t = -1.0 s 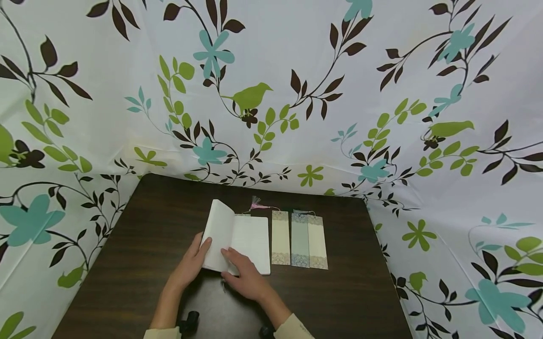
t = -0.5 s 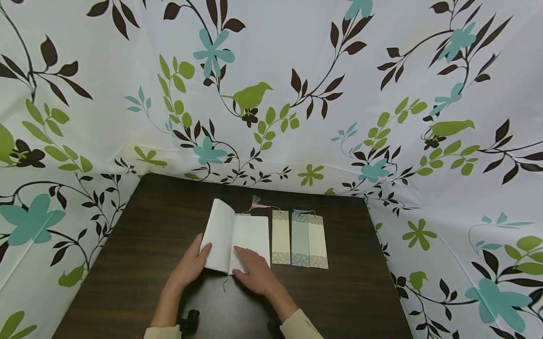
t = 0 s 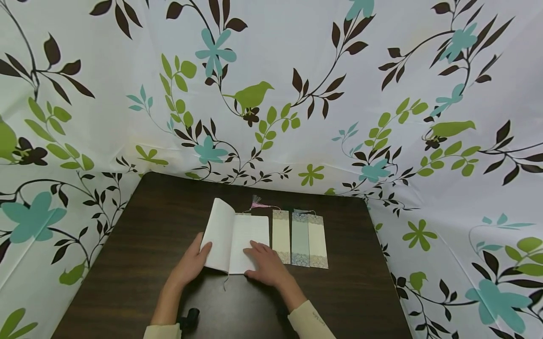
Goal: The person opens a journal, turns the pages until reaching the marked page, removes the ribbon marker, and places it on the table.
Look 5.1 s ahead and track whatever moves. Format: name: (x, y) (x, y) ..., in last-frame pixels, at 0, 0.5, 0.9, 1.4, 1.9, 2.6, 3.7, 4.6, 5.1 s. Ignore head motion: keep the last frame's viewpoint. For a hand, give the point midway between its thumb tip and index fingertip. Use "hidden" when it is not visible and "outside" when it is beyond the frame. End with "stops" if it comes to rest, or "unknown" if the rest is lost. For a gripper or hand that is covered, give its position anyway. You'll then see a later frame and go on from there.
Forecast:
journal with white pages: (235, 241) (235, 241) (235, 241) (235, 241) (236, 242) (234, 241) (234, 241) (239, 242) (247, 242)
cream bookmark with patterned ends: hidden hidden hidden hidden (244, 237) (241, 238) (243, 240) (316, 223) (338, 236)
left hand: (206, 241) (205, 240) (206, 240) (202, 235) (208, 237) (203, 233) (202, 233) (214, 234) (233, 239)
right hand: (241, 266) (242, 266) (249, 266) (260, 244) (233, 252) (228, 254) (249, 243) (325, 229) (349, 241)

